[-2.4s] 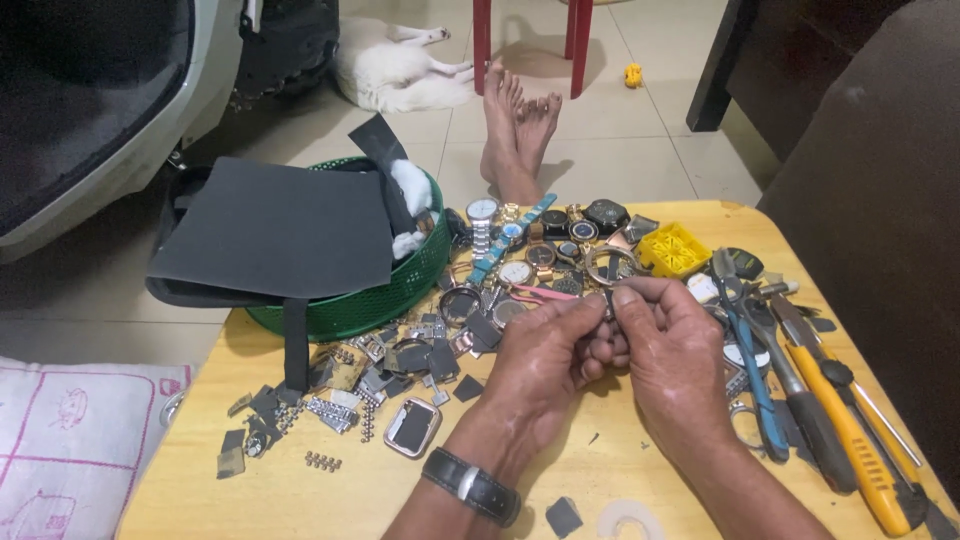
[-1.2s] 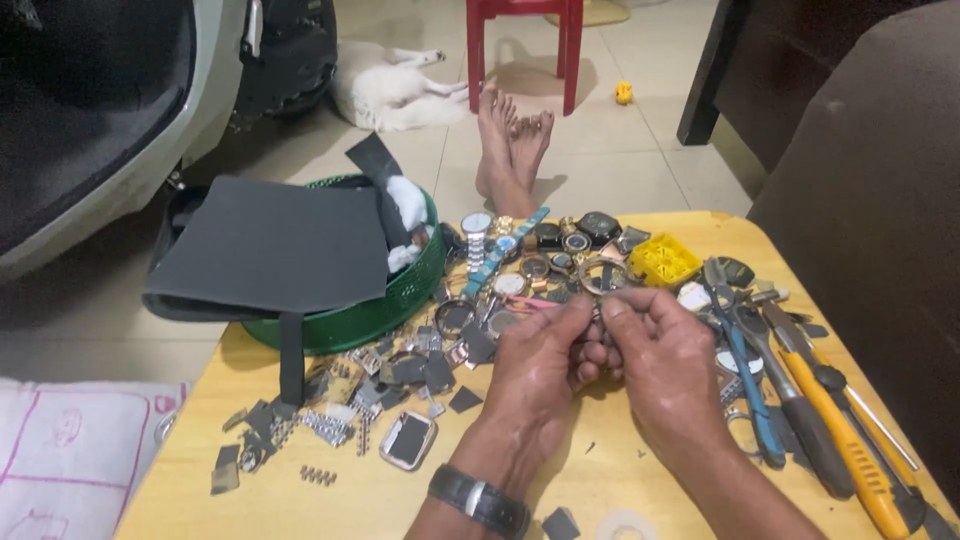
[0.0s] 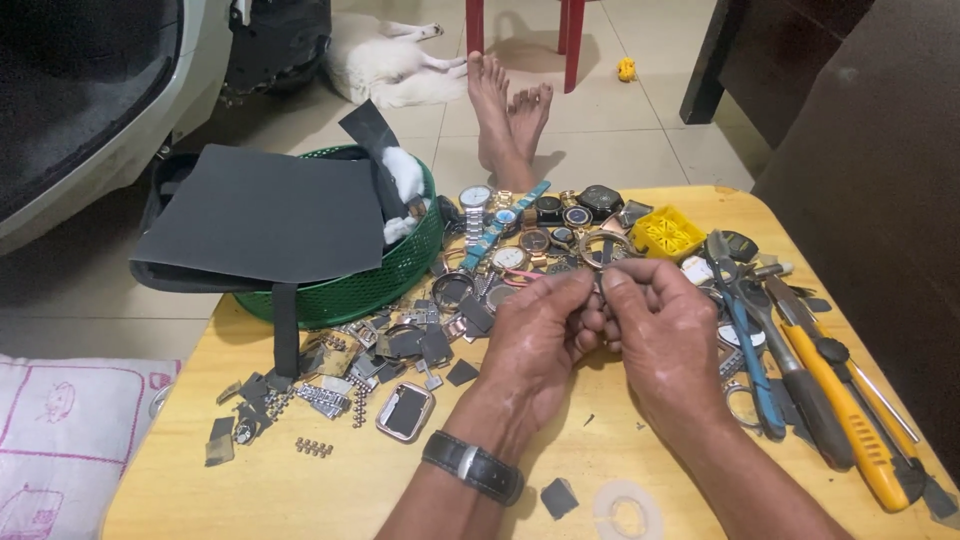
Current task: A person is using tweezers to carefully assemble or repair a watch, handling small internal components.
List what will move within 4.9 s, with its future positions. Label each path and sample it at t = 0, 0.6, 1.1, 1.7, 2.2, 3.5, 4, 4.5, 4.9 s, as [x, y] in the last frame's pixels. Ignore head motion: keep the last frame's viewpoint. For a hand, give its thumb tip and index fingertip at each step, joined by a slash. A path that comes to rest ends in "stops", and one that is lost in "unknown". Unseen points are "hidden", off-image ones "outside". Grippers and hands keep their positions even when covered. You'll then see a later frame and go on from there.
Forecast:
left hand: [587, 275]/[592, 277] [581, 284]/[586, 271] [571, 287]/[583, 274] [581, 288]/[596, 271] [584, 285]/[588, 267] [571, 284]/[582, 284] [583, 292]/[592, 284] [579, 295]/[592, 283] [585, 288]/[579, 274]

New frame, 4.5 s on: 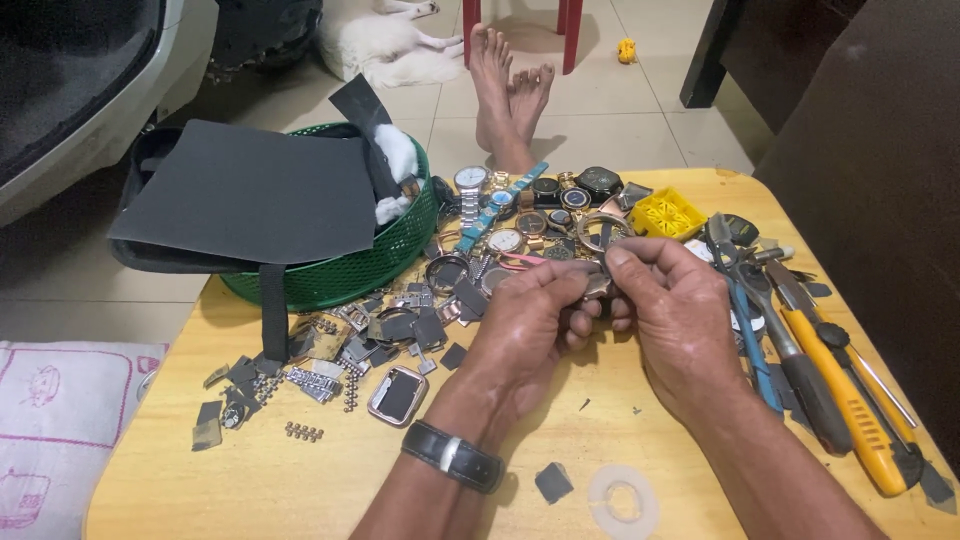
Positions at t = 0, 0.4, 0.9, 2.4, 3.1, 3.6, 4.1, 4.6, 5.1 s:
small dark sandpaper piece: [606, 262] [604, 269] [604, 272] [601, 272] [607, 266] [609, 265] [589, 280] [609, 266] [593, 273]
left hand: [579, 280]/[592, 268] [585, 273]/[578, 259] [584, 275]/[595, 256] [587, 262]/[583, 261] [588, 272]/[589, 256] [598, 279]/[598, 259] [578, 259]/[570, 262] [580, 271]/[586, 255] [571, 261]/[569, 253]
right hand: [612, 253]/[611, 244] [609, 256]/[610, 240] [610, 259]/[615, 241] [608, 259]/[608, 245] [614, 255]/[611, 244] [613, 257]/[617, 240] [595, 267]/[599, 252] [617, 253]/[614, 246] [603, 258]/[600, 254]

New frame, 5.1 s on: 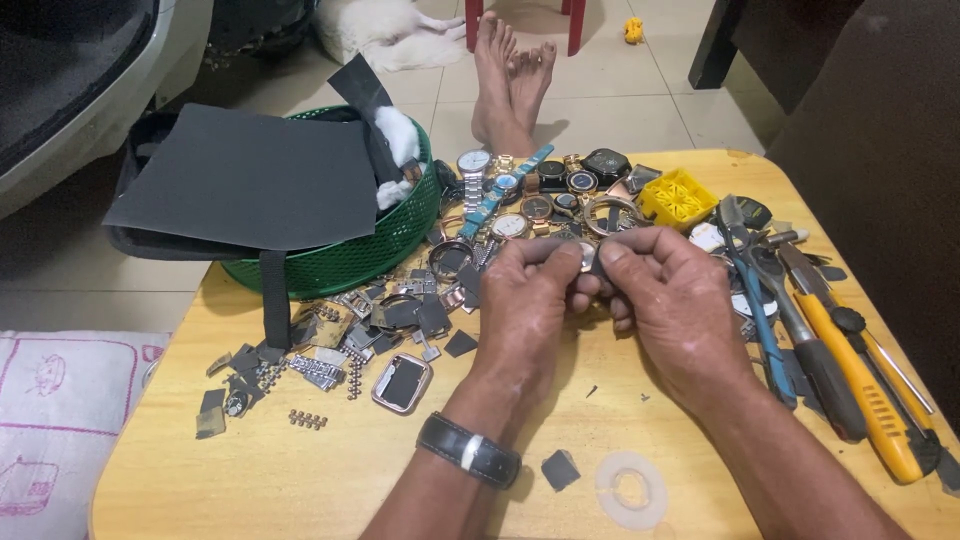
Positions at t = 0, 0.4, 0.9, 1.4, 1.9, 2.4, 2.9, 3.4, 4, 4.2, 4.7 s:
small silver watch case: [586, 256] [608, 278] [603, 270] [598, 267] [606, 270] [603, 262] [594, 257] [591, 259] [602, 259] [591, 255] [607, 265]
small dark sandpaper piece: [597, 261] [609, 253] [607, 259] [605, 261] [612, 256] [612, 250] [603, 257] [598, 265] [609, 250] [597, 266] [613, 249]
left hand: [575, 249]/[573, 241] [598, 264]/[598, 253] [591, 260]/[594, 247] [586, 255]/[585, 250] [590, 255]/[588, 251] [588, 253]/[587, 243] [579, 249]/[581, 245] [577, 248]/[573, 248] [588, 256]/[591, 244] [572, 250]/[566, 229] [592, 258]/[595, 242]
right hand: [608, 245]/[605, 241] [617, 237]/[613, 236] [614, 242]/[607, 232] [615, 243]/[607, 236] [617, 239]/[614, 229] [617, 240]/[615, 224] [611, 242]/[609, 226] [604, 250]/[610, 225] [616, 243]/[616, 228] [602, 250]/[605, 235] [619, 239]/[618, 227]

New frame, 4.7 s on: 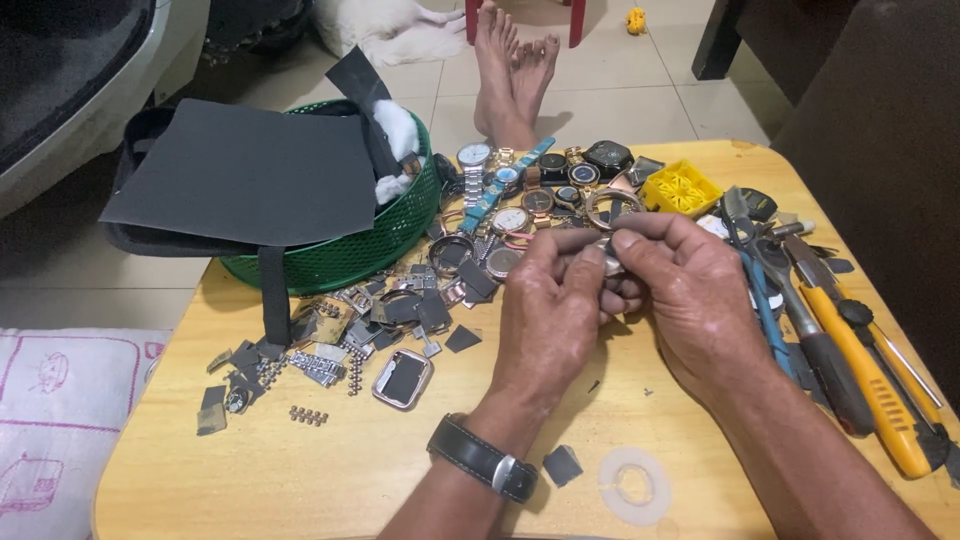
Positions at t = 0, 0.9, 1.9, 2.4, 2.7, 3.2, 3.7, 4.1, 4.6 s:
left hand: [594, 252]/[597, 236] [585, 251]/[590, 240] [587, 251]/[596, 238] [584, 249]/[597, 237] [592, 253]/[603, 238] [589, 249]/[584, 246] [585, 244]/[588, 238] [580, 244]/[585, 238] [574, 239]/[583, 237]
right hand: [622, 233]/[620, 220] [616, 239]/[622, 216] [623, 234]/[621, 216] [626, 239]/[619, 220] [633, 236]/[628, 219] [623, 244]/[623, 219] [620, 240]/[621, 220] [615, 244]/[619, 222] [607, 253]/[613, 225]

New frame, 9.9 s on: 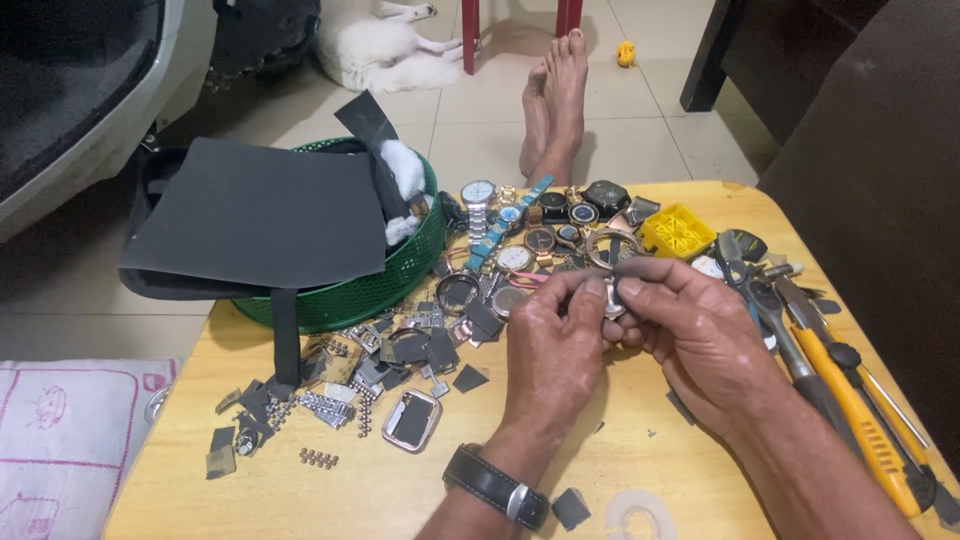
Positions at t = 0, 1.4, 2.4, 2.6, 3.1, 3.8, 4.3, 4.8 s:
small silver watch case: [612, 299] [599, 287] [610, 291] [604, 292] [603, 291] [603, 289] stops
left hand: [592, 285]/[607, 280] [590, 274]/[601, 263] [598, 288]/[604, 283] [593, 284]/[595, 279] [590, 285]/[597, 263] [595, 285]/[595, 276] [586, 281]/[583, 274] [586, 276]/[587, 266]

